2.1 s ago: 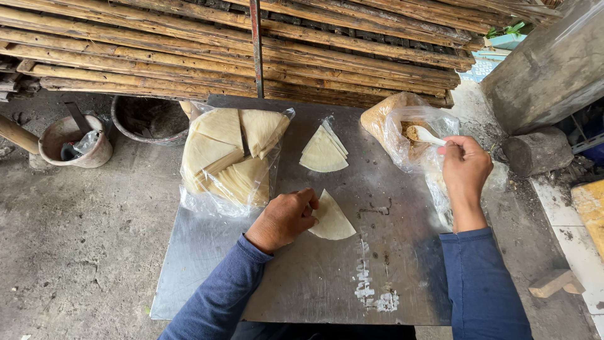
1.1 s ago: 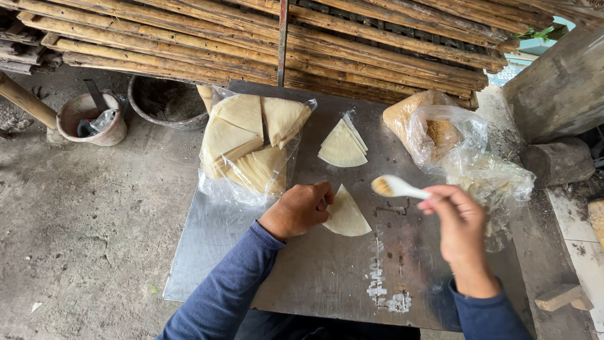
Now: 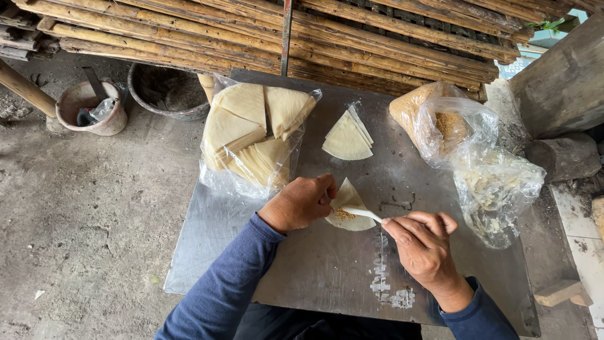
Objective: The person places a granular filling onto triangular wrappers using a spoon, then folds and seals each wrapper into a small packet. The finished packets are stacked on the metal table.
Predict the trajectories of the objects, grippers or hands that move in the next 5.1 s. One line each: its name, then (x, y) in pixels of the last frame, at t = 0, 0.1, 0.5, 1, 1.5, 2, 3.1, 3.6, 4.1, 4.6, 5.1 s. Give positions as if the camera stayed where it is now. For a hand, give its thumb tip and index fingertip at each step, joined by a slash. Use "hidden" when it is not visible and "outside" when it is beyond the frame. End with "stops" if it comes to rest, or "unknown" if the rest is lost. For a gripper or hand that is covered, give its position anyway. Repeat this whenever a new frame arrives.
white plastic spoon: (361, 212) (368, 209) (473, 139) (452, 136) stops
left hand: (329, 210)/(329, 196) (329, 209)/(329, 196) (331, 198)/(334, 193) (333, 208)/(336, 195) (334, 210)/(337, 194) (336, 209)/(338, 196) (336, 209)/(338, 198) (340, 212)/(341, 209) (340, 233)/(345, 212) (344, 226)/(345, 211) (343, 211)/(344, 208)
right hand: (389, 229)/(386, 219) (396, 224)/(396, 216) (502, 163)/(493, 156) (391, 217)/(387, 202) (367, 226)/(362, 219) (356, 220)/(357, 209) (358, 219)/(356, 211) (355, 223)/(350, 217) (357, 222)/(350, 213) (355, 221)/(351, 212) (357, 215)/(356, 212)

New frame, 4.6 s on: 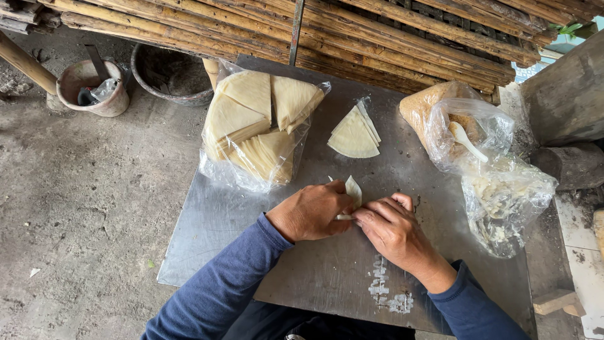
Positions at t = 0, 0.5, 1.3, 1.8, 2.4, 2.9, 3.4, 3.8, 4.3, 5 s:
triangular pastry wrapper: (351, 202) (352, 203) (352, 208) (353, 203) (352, 200) (350, 198) (347, 197) (349, 197) (350, 191) (356, 178)
left hand: (346, 227)/(348, 211) (346, 212)/(347, 208) (346, 202)/(344, 200) (343, 209)/(341, 204) (343, 208)/(340, 205) (344, 200)/(343, 195) (341, 197)/(339, 192) (345, 193)/(347, 188) (340, 187)/(348, 175) (341, 182)/(347, 170)
right hand: (358, 222)/(355, 213) (360, 216)/(359, 213) (360, 217)/(359, 213) (354, 221)/(358, 206) (352, 217)/(354, 207) (352, 210)/(352, 203) (352, 203)/(350, 196) (355, 200)/(351, 192) (353, 202)/(352, 185) (358, 188)/(358, 172)

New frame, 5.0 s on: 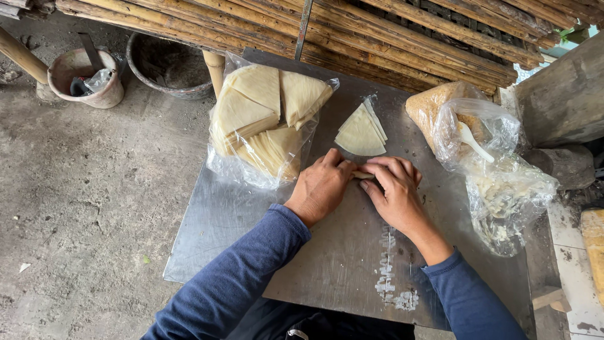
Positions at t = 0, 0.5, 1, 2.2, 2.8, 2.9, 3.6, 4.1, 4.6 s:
triangular pastry wrapper: (361, 175) (381, 200) (321, 307) hidden hidden hidden hidden hidden hidden
triangular pastry wrapper: (360, 135) (360, 135) (360, 135) (356, 130) (390, 118) (397, 121) (365, 204) (370, 207) (374, 209)
left hand: (346, 178)/(352, 167) (358, 166)/(356, 158) (353, 167)/(352, 161) (328, 151)/(332, 132) (338, 154)/(343, 138) (339, 156)/(344, 141) (348, 203)/(334, 187) (347, 206)/(338, 198) (347, 204)/(343, 198)
right hand: (363, 184)/(363, 168) (385, 212)/(387, 200) (334, 314)/(332, 304) (356, 152)/(353, 148) (403, 109)/(401, 110) (408, 118)/(406, 118) (374, 216)/(377, 206) (482, 148)/(488, 143) (488, 148)/(485, 147)

